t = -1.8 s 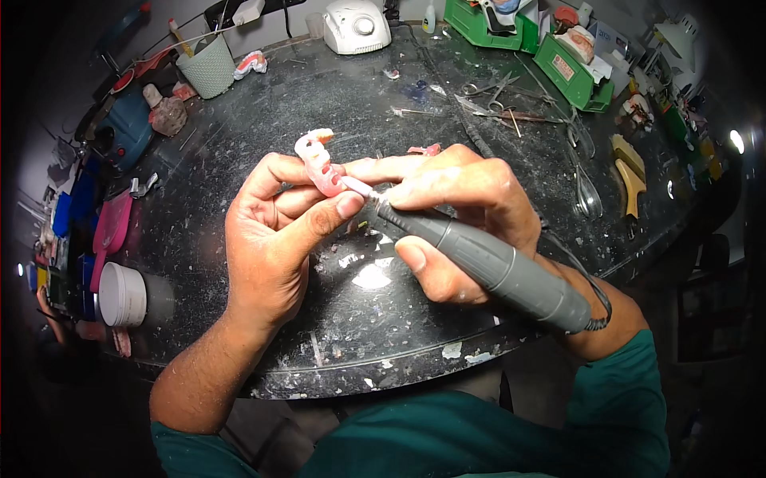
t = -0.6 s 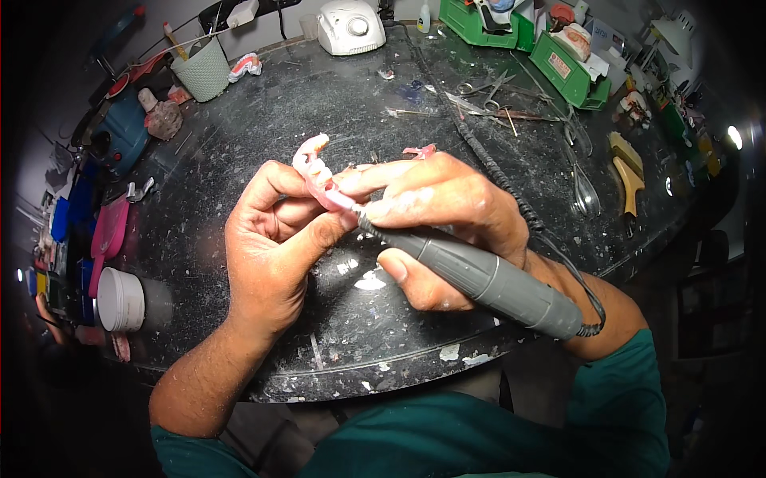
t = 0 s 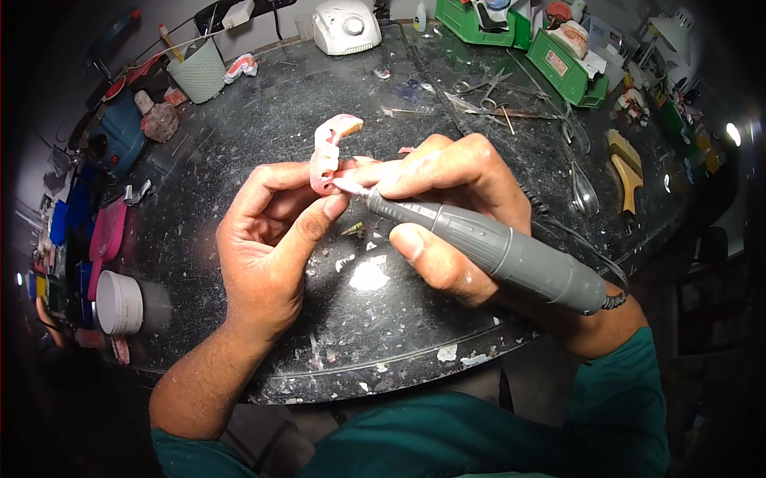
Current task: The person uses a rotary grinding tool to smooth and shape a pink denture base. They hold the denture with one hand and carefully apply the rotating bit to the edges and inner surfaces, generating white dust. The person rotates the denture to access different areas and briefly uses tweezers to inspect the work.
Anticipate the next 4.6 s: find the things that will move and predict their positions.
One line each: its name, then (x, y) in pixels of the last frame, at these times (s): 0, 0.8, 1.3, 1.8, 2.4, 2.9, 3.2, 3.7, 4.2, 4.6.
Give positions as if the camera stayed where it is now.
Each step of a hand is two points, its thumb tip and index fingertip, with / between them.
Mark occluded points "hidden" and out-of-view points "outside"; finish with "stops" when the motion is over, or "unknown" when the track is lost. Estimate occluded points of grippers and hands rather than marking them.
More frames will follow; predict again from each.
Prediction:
pink denture: (326, 151) (322, 157) (317, 168) (316, 175) (308, 166) (346, 187) (344, 178) (334, 168) (326, 165) (330, 173)
gray rotary grinding handpiece: (488, 245) (476, 248) (477, 254) (470, 262) (457, 244) (494, 178) (533, 184) (512, 219) (500, 218) (486, 235)
left hand: (335, 205)/(326, 171) (334, 208)/(320, 179) (339, 212)/(319, 191) (338, 215)/(318, 195) (327, 193)/(326, 152) (295, 172)/(336, 151) (313, 191)/(318, 160) (318, 207)/(294, 176) (295, 183)/(306, 156) (289, 178)/(318, 154)
right hand: (394, 233)/(394, 183) (391, 230)/(385, 185) (385, 238)/(380, 190) (379, 247)/(376, 201) (364, 221)/(366, 162) (405, 156)/(389, 116) (434, 142)/(415, 86) (425, 194)/(419, 148) (413, 197)/(409, 149) (390, 207)/(392, 157)

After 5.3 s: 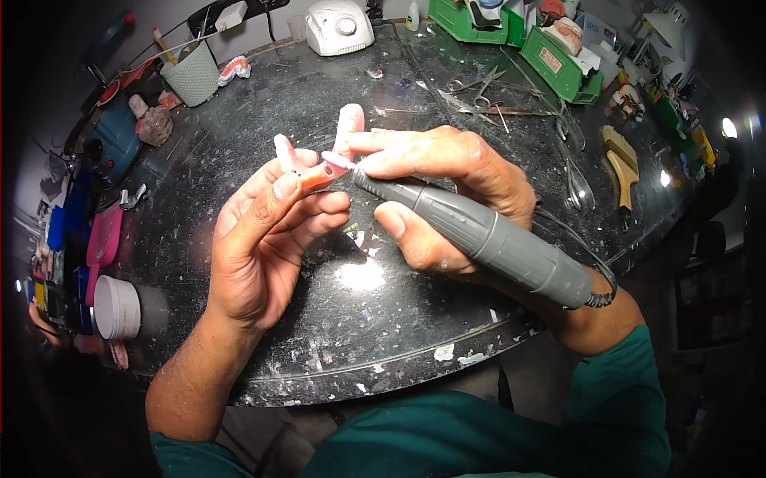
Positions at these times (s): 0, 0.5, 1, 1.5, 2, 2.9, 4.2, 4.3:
gray rotary grinding handpiece: (479, 233) (482, 225) (478, 226) (482, 224) (483, 228) (484, 248) (478, 254) (478, 253)
left hand: (275, 178)/(310, 157) (266, 174)/(313, 155) (267, 168)/(312, 155) (265, 169)/(313, 155) (267, 167)/(312, 149) (262, 166)/(304, 138) (284, 177)/(306, 138) (284, 178)/(306, 138)
right hand: (382, 212)/(379, 165) (388, 203)/(385, 158) (387, 213)/(378, 168) (397, 211)/(382, 168) (397, 214)/(381, 169) (402, 242)/(378, 202) (382, 232)/(375, 194) (382, 233)/(375, 195)

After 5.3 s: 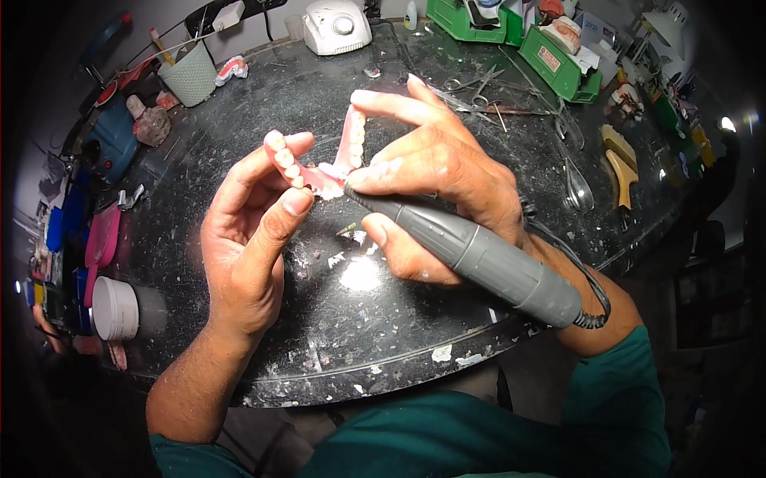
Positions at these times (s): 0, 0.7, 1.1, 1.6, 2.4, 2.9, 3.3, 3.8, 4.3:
pink denture: (322, 183) (328, 180) (339, 186) (338, 164) (341, 155) (338, 154) (342, 148) (348, 156) (336, 183)
gray rotary grinding handpiece: (467, 253) (474, 255) (487, 189) (516, 190) (455, 252) (449, 258) (468, 264) (467, 262) (469, 251)
left hand: (301, 199)/(286, 135) (308, 207)/(289, 153) (316, 214)/(299, 160) (295, 194)/(299, 164) (312, 206)/(283, 161) (317, 205)/(288, 148) (316, 212)/(303, 170) (320, 221)/(304, 190) (293, 188)/(307, 162)
right hand: (384, 216)/(365, 179) (384, 230)/(365, 193) (379, 170)/(385, 119) (405, 166)/(395, 105) (371, 229)/(359, 188) (364, 246)/(354, 197) (381, 257)/(379, 208) (374, 258)/(365, 216) (386, 254)/(389, 192)

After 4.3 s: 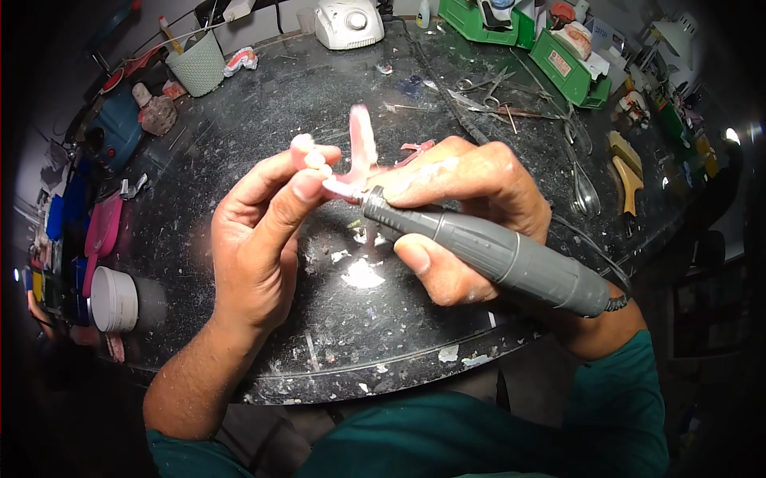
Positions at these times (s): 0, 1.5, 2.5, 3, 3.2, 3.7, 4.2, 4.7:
pink denture: (353, 177) (352, 260) (349, 258) (349, 258) (348, 257) (347, 257) (355, 264) (346, 265)
gray rotary grinding handpiece: (488, 251) (507, 264) (501, 261) (505, 258) (505, 257) (504, 254) (478, 251) (501, 205)
left hand: (309, 180)/(323, 154) (302, 198)/(352, 207) (301, 193)/(346, 196) (298, 191)/(348, 203) (299, 190)/(348, 201) (298, 191)/(344, 199) (330, 198)/(366, 204) (331, 198)/(368, 207)
right hand: (404, 251)/(411, 188) (427, 263)/(447, 198) (419, 262)/(434, 199) (421, 259)/(431, 197) (421, 258)/(430, 196) (419, 253)/(427, 191) (381, 228)/(386, 197) (395, 157)/(391, 129)

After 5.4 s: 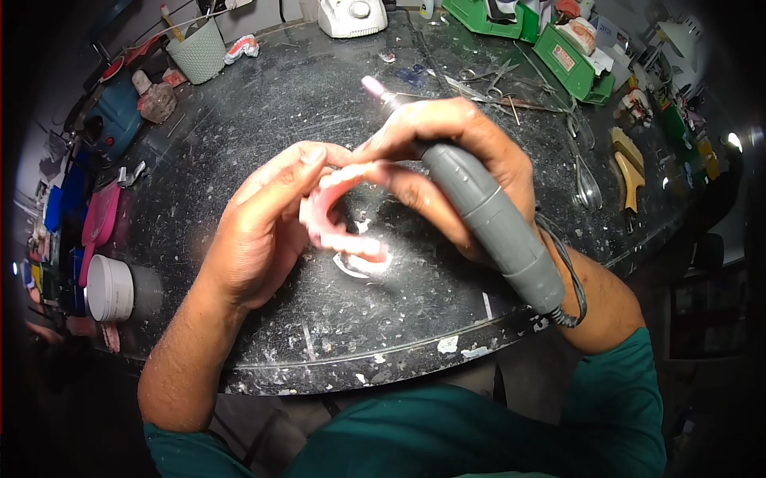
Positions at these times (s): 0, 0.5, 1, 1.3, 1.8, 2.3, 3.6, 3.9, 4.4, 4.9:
pink denture: (318, 222) (336, 114) (305, 121) (289, 117) (285, 118) (282, 117) (277, 118) (276, 119) (280, 119) (286, 124)
gray rotary grinding handpiece: (488, 217) (494, 197) (526, 191) (496, 250) (489, 258) (491, 258) (492, 257) (490, 256) (496, 252) (495, 243)
left hand: (307, 148)/(352, 154) (297, 141)/(321, 125) (291, 149)/(311, 117) (275, 145)/(303, 104) (276, 152)/(300, 105) (273, 153)/(295, 108) (277, 149)/(289, 122) (277, 147)/(291, 114) (278, 152)/(291, 121) (284, 150)/(296, 104)
right hand: (391, 175)/(390, 135) (394, 154)/(404, 107) (415, 154)/(417, 90) (411, 232)/(417, 172) (403, 245)/(407, 192) (406, 238)/(410, 186) (395, 231)/(399, 191) (395, 234)/(394, 192) (403, 235)/(405, 183) (403, 218)/(405, 172)

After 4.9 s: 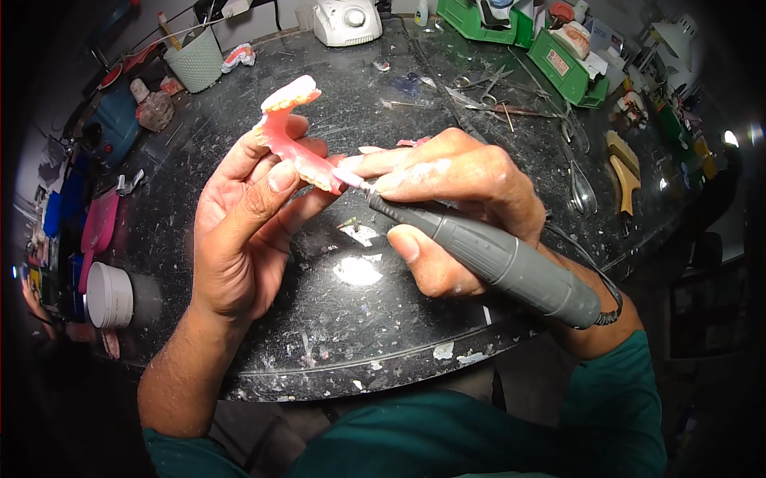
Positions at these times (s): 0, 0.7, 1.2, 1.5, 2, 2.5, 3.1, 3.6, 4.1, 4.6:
pink denture: (281, 136) (282, 139) (281, 136) (284, 138) (282, 140) (283, 140) (283, 131) (279, 134) (265, 170) (287, 186)
gray rotary grinding handpiece: (486, 252) (488, 259) (483, 263) (485, 259) (485, 264) (486, 263) (484, 263) (485, 258) (503, 224) (511, 220)
left hand: (279, 162)/(291, 116) (280, 169)/(298, 125) (278, 168)/(299, 123) (280, 169)/(298, 123) (281, 171)/(298, 121) (283, 169)/(298, 120) (278, 163)/(297, 126) (277, 162)/(295, 132) (291, 175)/(285, 144) (313, 193)/(278, 171)
right hand: (396, 228)/(396, 185) (396, 238)/(398, 194) (389, 246)/(392, 203) (395, 242)/(395, 197) (394, 243)/(393, 199) (387, 247)/(388, 205) (393, 244)/(389, 200) (394, 241)/(393, 192) (414, 209)/(418, 152) (418, 193)/(421, 144)

